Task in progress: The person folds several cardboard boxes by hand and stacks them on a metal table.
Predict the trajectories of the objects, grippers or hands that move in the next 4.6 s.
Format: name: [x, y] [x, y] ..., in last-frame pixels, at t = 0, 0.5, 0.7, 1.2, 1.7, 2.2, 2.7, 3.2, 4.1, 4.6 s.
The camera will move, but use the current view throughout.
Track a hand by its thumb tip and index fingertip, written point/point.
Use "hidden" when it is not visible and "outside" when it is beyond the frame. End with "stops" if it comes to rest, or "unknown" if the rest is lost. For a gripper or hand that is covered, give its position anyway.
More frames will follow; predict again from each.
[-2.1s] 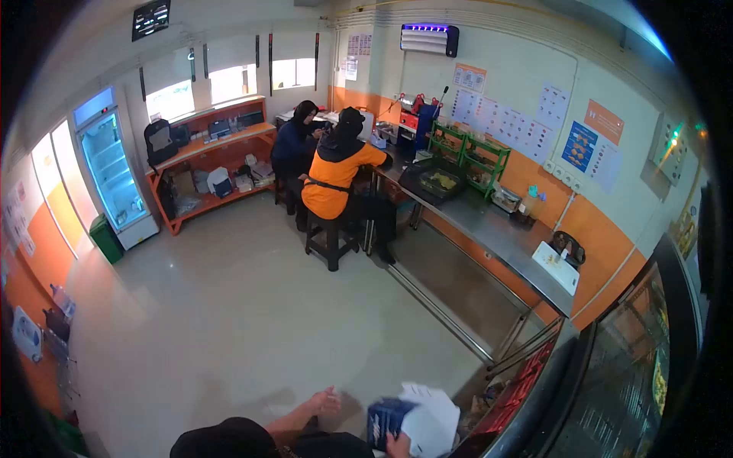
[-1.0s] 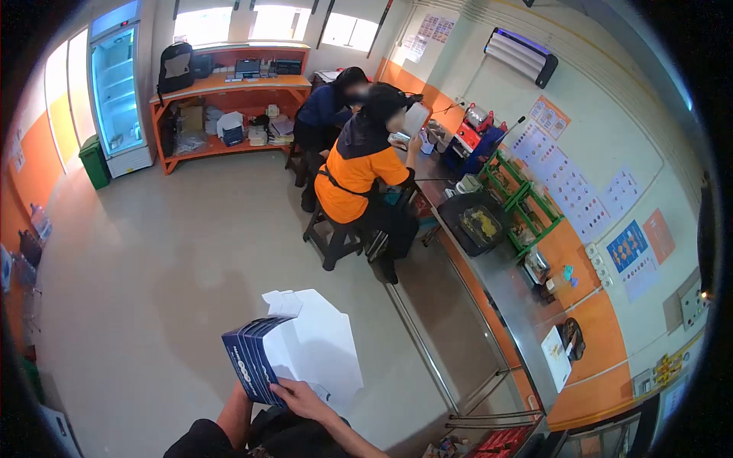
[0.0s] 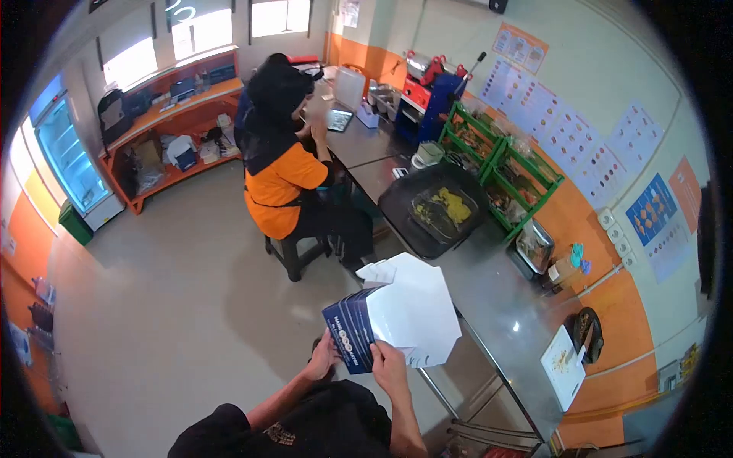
stack of nested navy and white cardboard boxes: [384, 321] [468, 267] [483, 262] [498, 260] [502, 258] [508, 249] [510, 243] [475, 252] [508, 251] [508, 251]
cardboard takeaway box with orange lid: hidden hidden hidden hidden hidden hidden hidden [533, 222] [550, 255] [494, 246]
left hand: [325, 326]/[345, 329] [439, 265]/[440, 276] [456, 262]/[456, 273] [474, 258]/[471, 267] [471, 263]/[464, 270] [472, 262]/[463, 269] [478, 255]/[474, 258] [464, 251]/[467, 256] [491, 259]/[482, 256] [466, 245]/[468, 247]
right hand: [371, 343]/[373, 345] [453, 272]/[453, 275] [474, 255]/[473, 260] [494, 257]/[492, 261] [509, 252]/[508, 256] [520, 250]/[519, 250] [519, 255]/[518, 250] [531, 249]/[530, 246] [538, 269]/[537, 269] [501, 292]/[497, 285]

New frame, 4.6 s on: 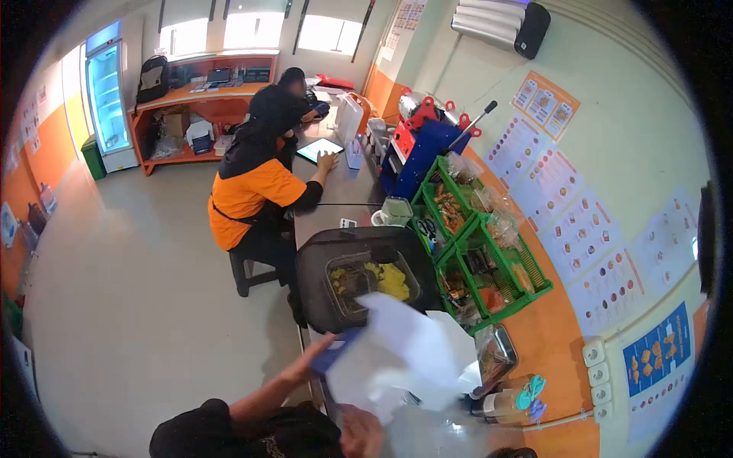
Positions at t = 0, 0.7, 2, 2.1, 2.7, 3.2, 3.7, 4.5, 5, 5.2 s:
cardboard takeaway box with orange lid: [384, 355] [235, 407] [253, 434] [255, 443] [272, 450] [259, 452] [238, 457] outside outside [279, 457]
left hand: [334, 339]/[347, 341] [195, 403]/[196, 385] [213, 428]/[225, 424] [219, 428]/[232, 424] [218, 431]/[208, 417] [208, 417]/[203, 422] [200, 424]/[201, 414] [242, 451]/[241, 441] [234, 442]/[231, 430] [243, 453]/[242, 445]
right hand: [349, 417]/[346, 406] [275, 407]/[276, 394] [322, 433]/[288, 409] outside/[275, 432] [286, 430]/[281, 416] [283, 438]/[276, 427] outside/[242, 448] [289, 455]/[279, 441] [291, 449]/[285, 442] [292, 438]/[291, 437]

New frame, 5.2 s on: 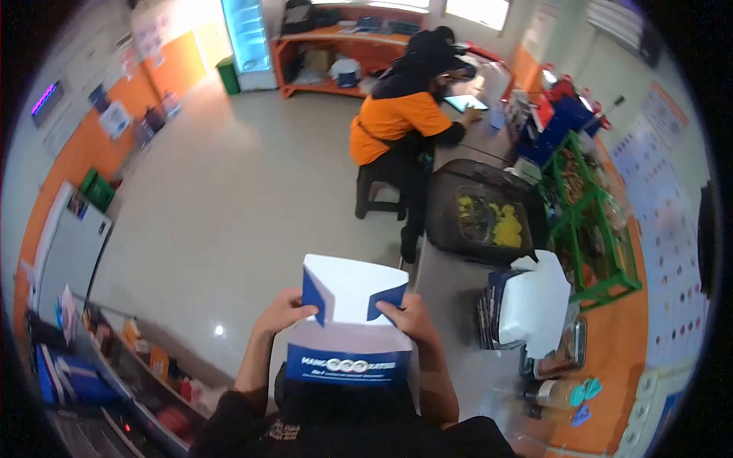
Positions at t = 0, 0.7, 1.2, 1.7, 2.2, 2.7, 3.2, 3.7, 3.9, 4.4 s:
cardboard takeaway box with orange lid: [350, 324] [349, 341] [340, 348] [330, 353] [318, 359] [335, 344] [339, 322] [433, 319] [435, 332] [440, 335]
left hand: [317, 305]/[320, 300] [319, 319]/[323, 306] [323, 297]/[328, 291] [324, 309]/[329, 303] [321, 317]/[323, 311] [314, 307]/[317, 303] [314, 291]/[313, 273] [405, 306]/[417, 283] [408, 308]/[419, 296] [410, 322]/[414, 312]
right hand: [378, 303]/[375, 305] [379, 302]/[379, 284] [381, 300]/[376, 295] [362, 311]/[366, 305] [353, 318]/[355, 315] [361, 307]/[358, 302] [408, 293]/[406, 288] [485, 333]/[484, 326] [475, 348]/[476, 343] [475, 360]/[474, 345]

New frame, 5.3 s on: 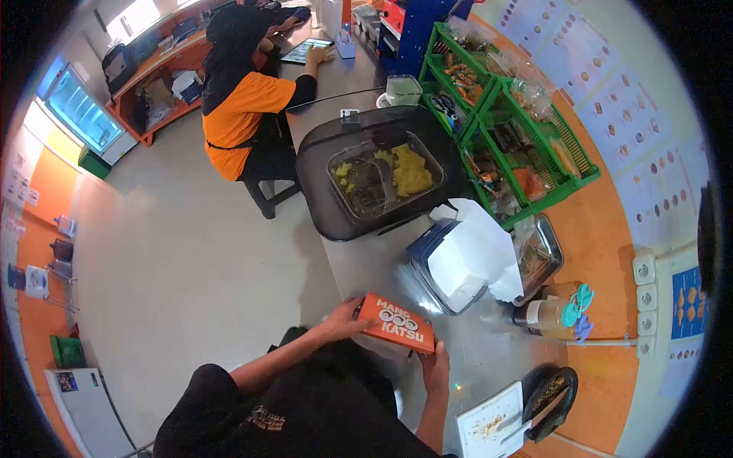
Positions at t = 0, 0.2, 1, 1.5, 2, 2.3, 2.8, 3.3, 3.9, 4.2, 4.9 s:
cardboard takeaway box with orange lid: [395, 325] [392, 324] [393, 321] [394, 321] [404, 327] [448, 358] stops
cardboard takeaway box with orange lid: hidden hidden hidden hidden hidden hidden [474, 250] [497, 249] [384, 288] [377, 298] [390, 303]
left hand: [377, 320]/[365, 297] [375, 317]/[367, 295] [376, 323]/[379, 291] [368, 338]/[388, 312] [376, 336]/[397, 311] [411, 278]/[419, 236] [425, 266]/[438, 237] [420, 257]/[432, 226] [336, 260]/[343, 250] [346, 293]/[346, 280] [354, 290]/[352, 285]
right hand: [440, 339]/[429, 328] [432, 339]/[425, 328] [414, 340]/[431, 326] [403, 336]/[426, 319] [395, 350]/[423, 328] [427, 331]/[456, 317] [444, 271]/[446, 266] [470, 273]/[471, 269] [349, 316]/[347, 311] [361, 316]/[366, 312] [415, 325]/[425, 321]

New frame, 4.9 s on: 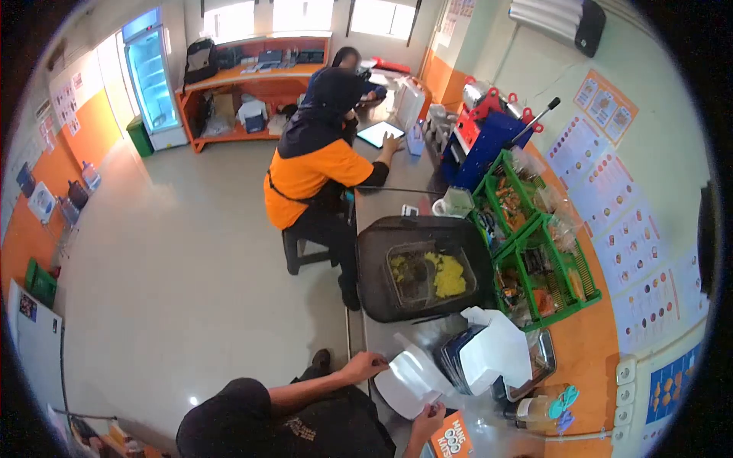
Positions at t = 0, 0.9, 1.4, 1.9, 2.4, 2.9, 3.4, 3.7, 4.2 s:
cardboard takeaway box with orange lid: [412, 381] [422, 377] [414, 381] [341, 366] [377, 389] [360, 403] [360, 390] [370, 393] [341, 399]
left hand: [388, 365]/[385, 360] [386, 358]/[384, 357] [384, 358]/[381, 352] [299, 349]/[301, 354] [344, 359]/[334, 335] [324, 365]/[325, 355] [342, 353]/[338, 345] [329, 361]/[323, 356] [340, 356]/[343, 346]
right hand: [427, 404]/[436, 401] [433, 396]/[436, 394] [425, 401]/[429, 393] [365, 365]/[377, 361] [417, 388]/[416, 384] [452, 408]/[443, 392] [396, 393]/[404, 373] [415, 378]/[414, 374] [373, 405]/[370, 395]

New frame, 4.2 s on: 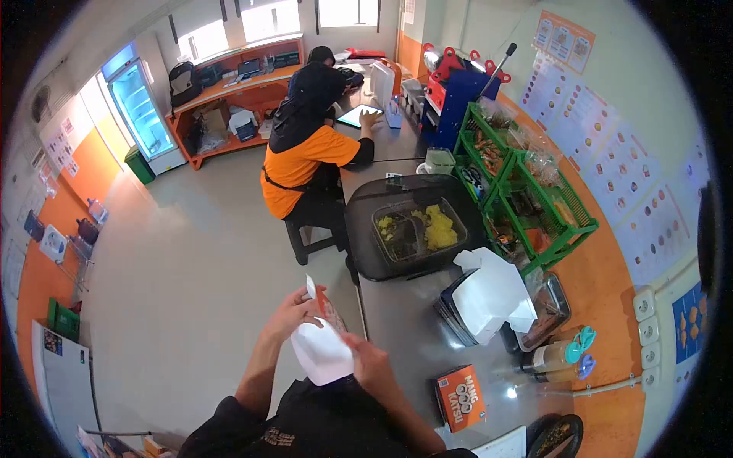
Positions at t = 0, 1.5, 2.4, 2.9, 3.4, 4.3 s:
cardboard takeaway box with orange lid: [323, 341] [343, 380] [339, 386] [332, 387] [348, 380] [406, 350]
left hand: [319, 299]/[323, 291] [324, 356]/[328, 352] [337, 356]/[342, 348] [322, 354]/[329, 348] [330, 347]/[335, 341] [375, 326]/[383, 315]
right hand: [354, 345]/[350, 334] [376, 343]/[377, 329] [364, 354]/[364, 350] [358, 353]/[357, 349] [400, 359]/[396, 352] [445, 353]/[447, 341]

